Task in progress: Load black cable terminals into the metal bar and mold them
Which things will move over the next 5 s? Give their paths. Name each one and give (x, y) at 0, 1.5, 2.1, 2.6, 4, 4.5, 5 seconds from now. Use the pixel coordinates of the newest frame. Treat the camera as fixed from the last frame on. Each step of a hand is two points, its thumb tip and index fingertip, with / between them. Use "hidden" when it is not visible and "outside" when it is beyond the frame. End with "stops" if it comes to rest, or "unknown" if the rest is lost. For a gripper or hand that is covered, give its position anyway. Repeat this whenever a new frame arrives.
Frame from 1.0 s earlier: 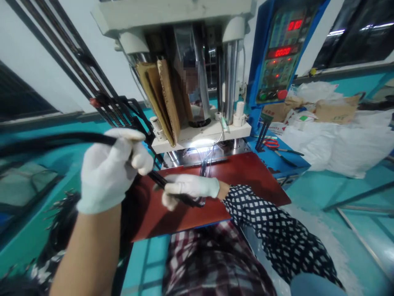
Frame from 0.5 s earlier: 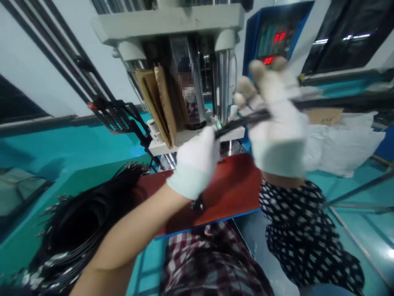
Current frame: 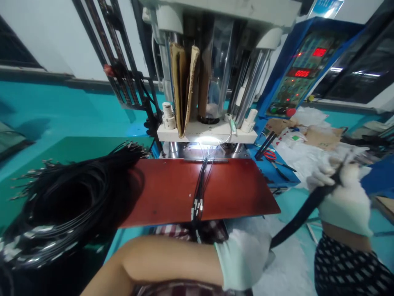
bundle of black cables with metal terminals: (299, 220) (240, 208) (234, 211) (233, 218) (235, 209) (233, 204) (232, 211)
long metal fixture bar: (208, 162) (177, 174) (193, 173) stops
left hand: (270, 256)/(258, 243) (172, 178)/(169, 181) (193, 168)/(193, 179) stops
right hand: (347, 160)/(337, 164) (203, 184)/(201, 186) (190, 184)/(190, 188) (190, 187)/(192, 191) (202, 180)/(200, 185) (198, 181)/(200, 186) (192, 182)/(194, 187)

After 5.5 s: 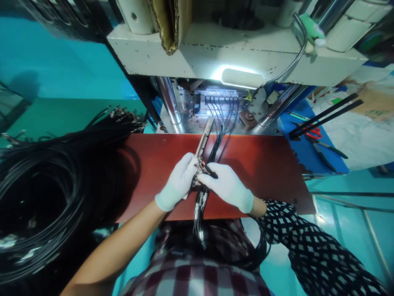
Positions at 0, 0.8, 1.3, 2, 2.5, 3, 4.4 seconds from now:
long metal fixture bar: (198, 157) (201, 160) (202, 159) (202, 159) (205, 160) (205, 162) (209, 164)
left hand: (198, 160)/(198, 170) (200, 159)/(199, 171) (201, 160)/(199, 172) (201, 161)/(202, 172) (203, 162)/(199, 174) (204, 163)/(200, 176) (207, 166)/(202, 178)
right hand: (198, 174)/(208, 181) (202, 171)/(208, 179) (214, 172)/(208, 175) (215, 167)/(216, 175) (209, 169)/(209, 176) (209, 168)/(212, 173) (216, 165)/(225, 173)

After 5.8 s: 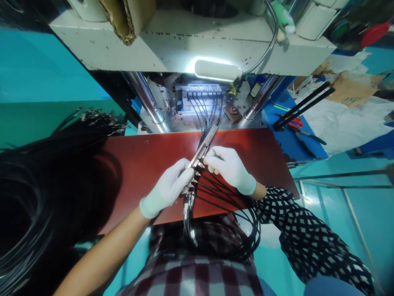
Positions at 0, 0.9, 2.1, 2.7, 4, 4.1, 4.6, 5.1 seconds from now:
bundle of black cables with metal terminals: (251, 224) (262, 223) (259, 224) (256, 220) (251, 213) (251, 213) (243, 215) (238, 216)
right hand: (205, 158)/(209, 167) (235, 173)/(233, 165) (212, 158)/(218, 166) (230, 148)/(218, 154) (223, 153)/(219, 155) (221, 154)/(217, 156) (219, 154)/(219, 155) (218, 157)/(221, 162)

